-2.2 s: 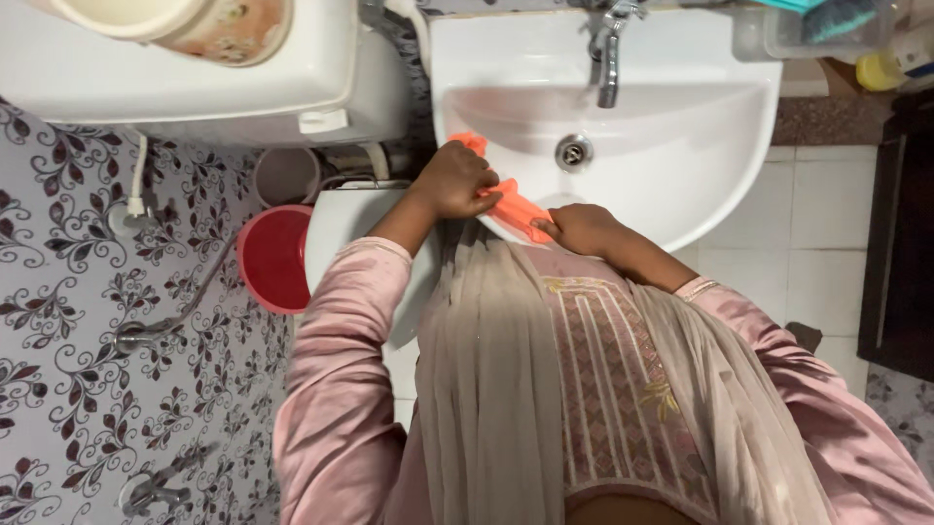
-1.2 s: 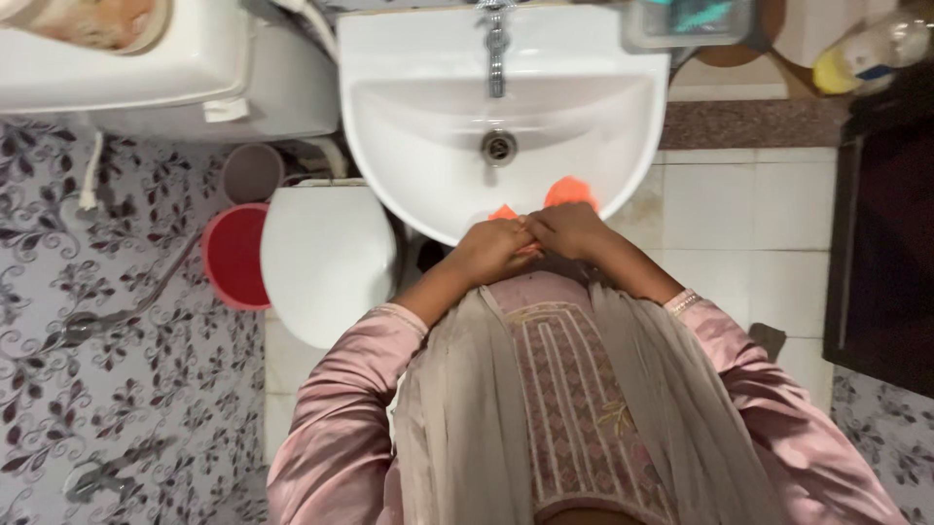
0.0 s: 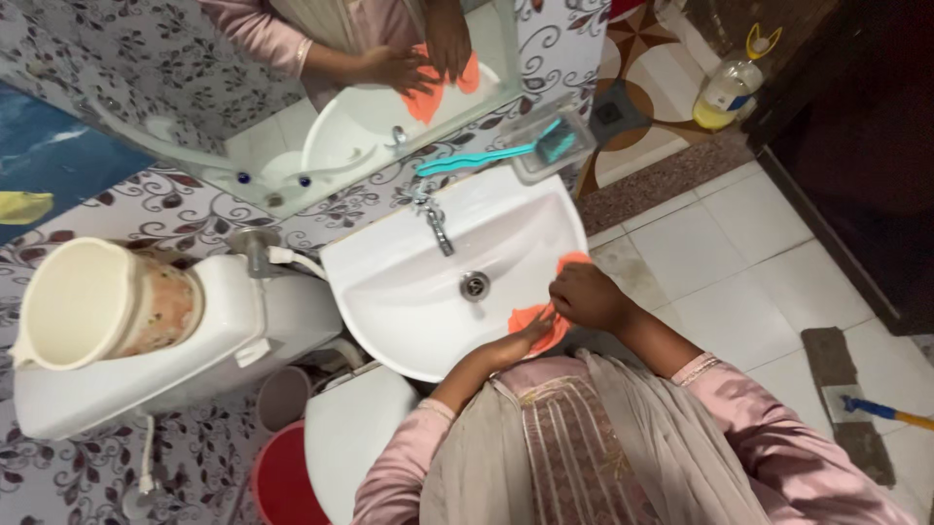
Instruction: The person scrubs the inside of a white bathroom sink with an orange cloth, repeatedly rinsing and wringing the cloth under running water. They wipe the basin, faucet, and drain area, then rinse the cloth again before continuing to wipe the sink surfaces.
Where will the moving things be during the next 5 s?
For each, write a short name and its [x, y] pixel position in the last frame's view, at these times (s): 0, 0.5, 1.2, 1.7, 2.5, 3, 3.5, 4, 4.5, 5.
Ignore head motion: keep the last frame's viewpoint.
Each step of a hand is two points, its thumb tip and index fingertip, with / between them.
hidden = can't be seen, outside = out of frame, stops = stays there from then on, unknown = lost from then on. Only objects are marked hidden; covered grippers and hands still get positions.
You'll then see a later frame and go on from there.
orange cloth: [549, 312] [598, 287] [449, 337] [395, 310] [473, 264] [562, 238] [529, 208] [575, 200] [623, 217] [626, 265]
left hand: [547, 322]/[553, 305] [626, 310]/[600, 288] [478, 353]/[465, 335] [422, 303]/[411, 302] [485, 252]/[481, 233] [567, 284]/[545, 242] [505, 317]/[498, 297] [518, 301]/[522, 294] stops
right hand: [555, 299]/[563, 298] [604, 281]/[608, 278] [489, 377]/[473, 328] [435, 329]/[429, 318] [499, 289]/[493, 276] [558, 264]/[575, 225] [532, 231]/[510, 210] [597, 210]/[585, 175] [648, 238]/[650, 199] [644, 295]/[653, 274]

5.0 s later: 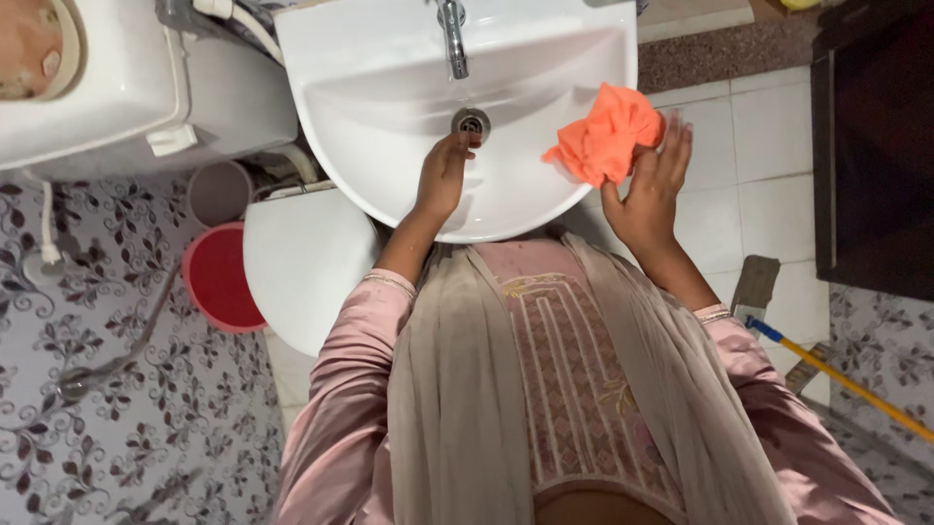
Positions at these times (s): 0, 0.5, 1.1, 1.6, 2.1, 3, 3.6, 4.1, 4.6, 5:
orange cloth: [606, 136] [492, 216] [507, 165] [496, 147] [489, 167] [465, 117] [470, 108] [495, 150] [487, 137] [475, 105]
left hand: [462, 138]/[477, 140] [411, 140]/[445, 140] [501, 168]/[496, 135] [506, 200]/[490, 190] [482, 186]/[490, 155] [466, 137]/[472, 110] [463, 125]/[469, 99] [497, 155]/[493, 138] [490, 144]/[491, 119] [466, 126]/[472, 91]
right hand: [611, 177]/[631, 155] [504, 229]/[506, 214] [526, 140]/[524, 130] [520, 164]/[533, 117] [508, 170]/[507, 159] [483, 139]/[486, 103] [481, 130]/[482, 91] [514, 145]/[522, 141] [507, 147]/[507, 137] [481, 127]/[486, 110]

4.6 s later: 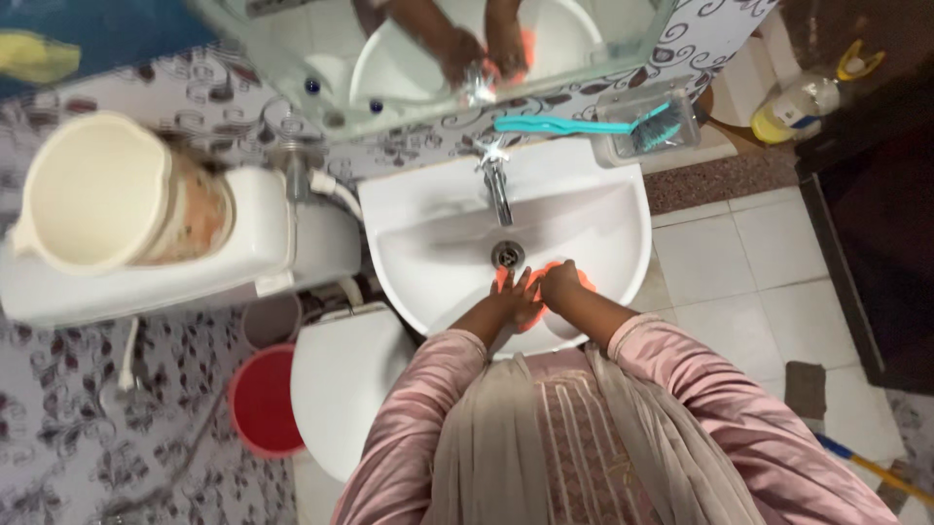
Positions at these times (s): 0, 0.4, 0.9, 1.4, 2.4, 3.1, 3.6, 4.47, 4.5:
orange cloth: [539, 295] [528, 270] [548, 300] [567, 308] [524, 284] [553, 322] [539, 312] [547, 330] [548, 330]
left hand: [544, 304]/[543, 281] [523, 289]/[526, 260] [546, 312]/[542, 288] [558, 321]/[541, 303] [528, 306]/[527, 275] [556, 336]/[548, 322] [555, 329]/[543, 297] [554, 347]/[554, 325] [554, 349]/[553, 327]
right hand: [556, 301]/[555, 292] [533, 286]/[536, 271] [561, 304]/[565, 297] [576, 309]/[573, 302] [537, 302]/[541, 295] [573, 332]/[573, 320] [563, 315]/[565, 308] [564, 332]/[568, 325] [566, 333]/[570, 326]

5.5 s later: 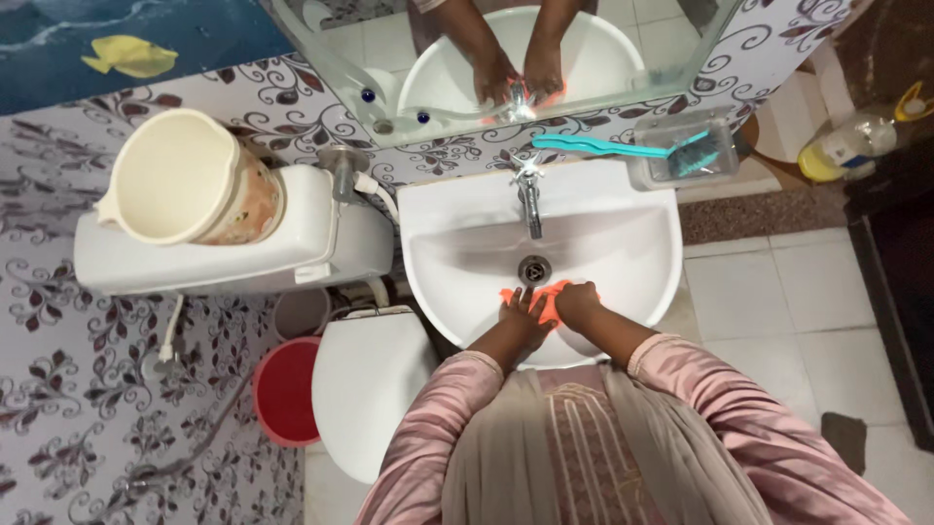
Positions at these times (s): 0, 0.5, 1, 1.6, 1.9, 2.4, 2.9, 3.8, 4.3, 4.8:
orange cloth: [546, 303] [548, 295] [559, 336] [554, 322] [551, 298] [560, 296] [569, 341] [566, 329] [563, 309] [567, 319]
left hand: [556, 324]/[545, 293] [546, 318]/[544, 281] [555, 351]/[545, 336] [566, 337]/[552, 308] [557, 329]/[555, 295] [552, 317]/[554, 284] [570, 357]/[563, 341] [567, 340]/[561, 310] [561, 325]/[558, 292] [568, 334]/[555, 305]
right hand: [564, 315]/[564, 303] [571, 317]/[565, 303] [579, 340]/[580, 329] [578, 336]/[576, 327] [554, 323]/[554, 318] [571, 320]/[575, 315] [586, 357]/[590, 349] [575, 339]/[582, 333] [575, 326]/[581, 321] [579, 332]/[585, 326]

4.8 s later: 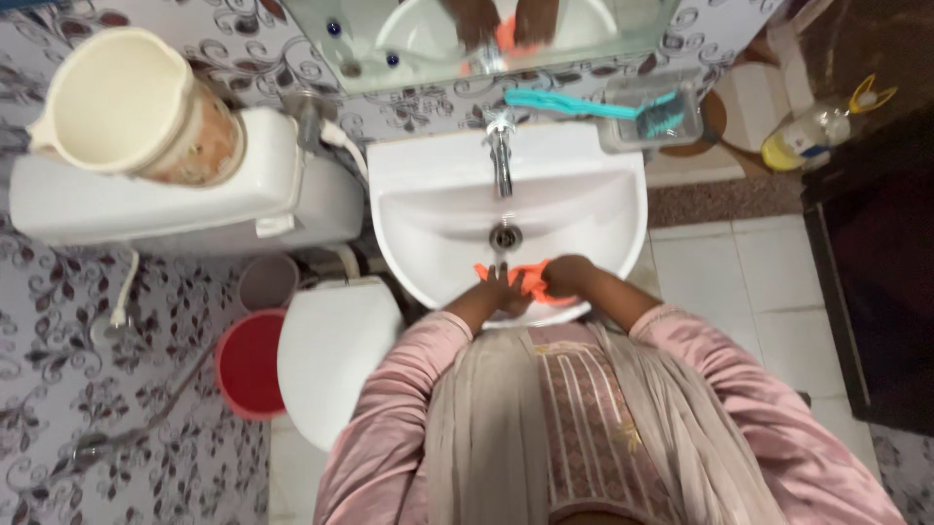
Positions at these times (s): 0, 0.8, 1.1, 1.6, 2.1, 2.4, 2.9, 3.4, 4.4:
orange cloth: [534, 283] [527, 283] [518, 261] [525, 266] [541, 290] [526, 278] [531, 245] [535, 256] [530, 287]
left hand: [534, 298]/[522, 271] [536, 300]/[527, 280] [533, 283]/[520, 258] [527, 283]/[515, 259] [540, 302]/[528, 302] [542, 297]/[529, 275] [548, 277]/[535, 234] [539, 277]/[532, 246] [540, 305]/[526, 286]
right hand: [546, 295]/[552, 290] [541, 294]/[548, 284] [534, 276]/[529, 276] [536, 276]/[534, 270] [553, 296]/[556, 289] [546, 293]/[549, 282] [540, 262]/[537, 255] [546, 278]/[553, 277] [550, 295]/[550, 292]

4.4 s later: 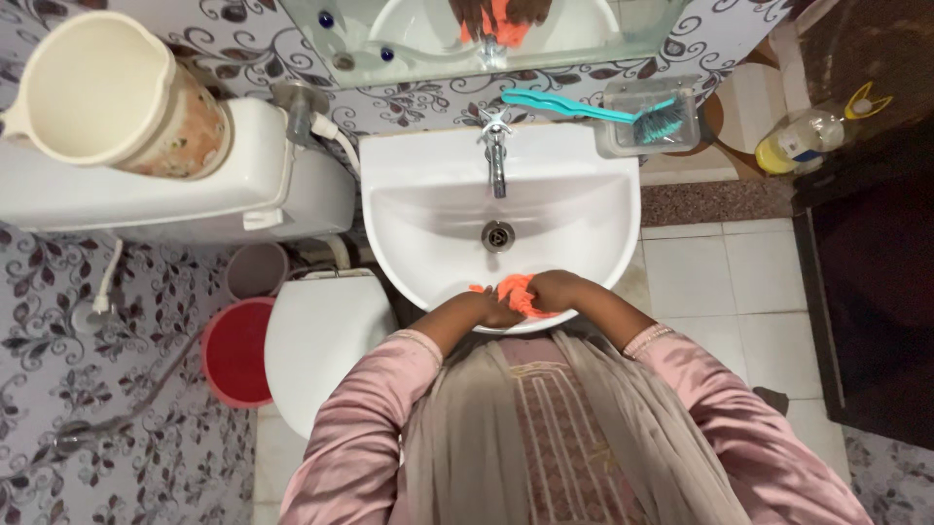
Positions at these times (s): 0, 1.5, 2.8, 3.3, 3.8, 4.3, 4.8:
orange cloth: [515, 296] [531, 298] [527, 274] [531, 305] [530, 296] [544, 265] [538, 298]
left hand: [523, 318]/[512, 295] [533, 306]/[521, 306] [523, 299]/[510, 274] [531, 326]/[508, 310] [535, 318]/[524, 296] [538, 297]/[526, 271] [529, 324]/[508, 305]
right hand: [535, 307]/[536, 302] [544, 304]/[548, 299] [534, 293]/[525, 281] [540, 318]/[547, 311] [532, 308]/[521, 300] [536, 293]/[538, 285] [538, 310]/[546, 303]

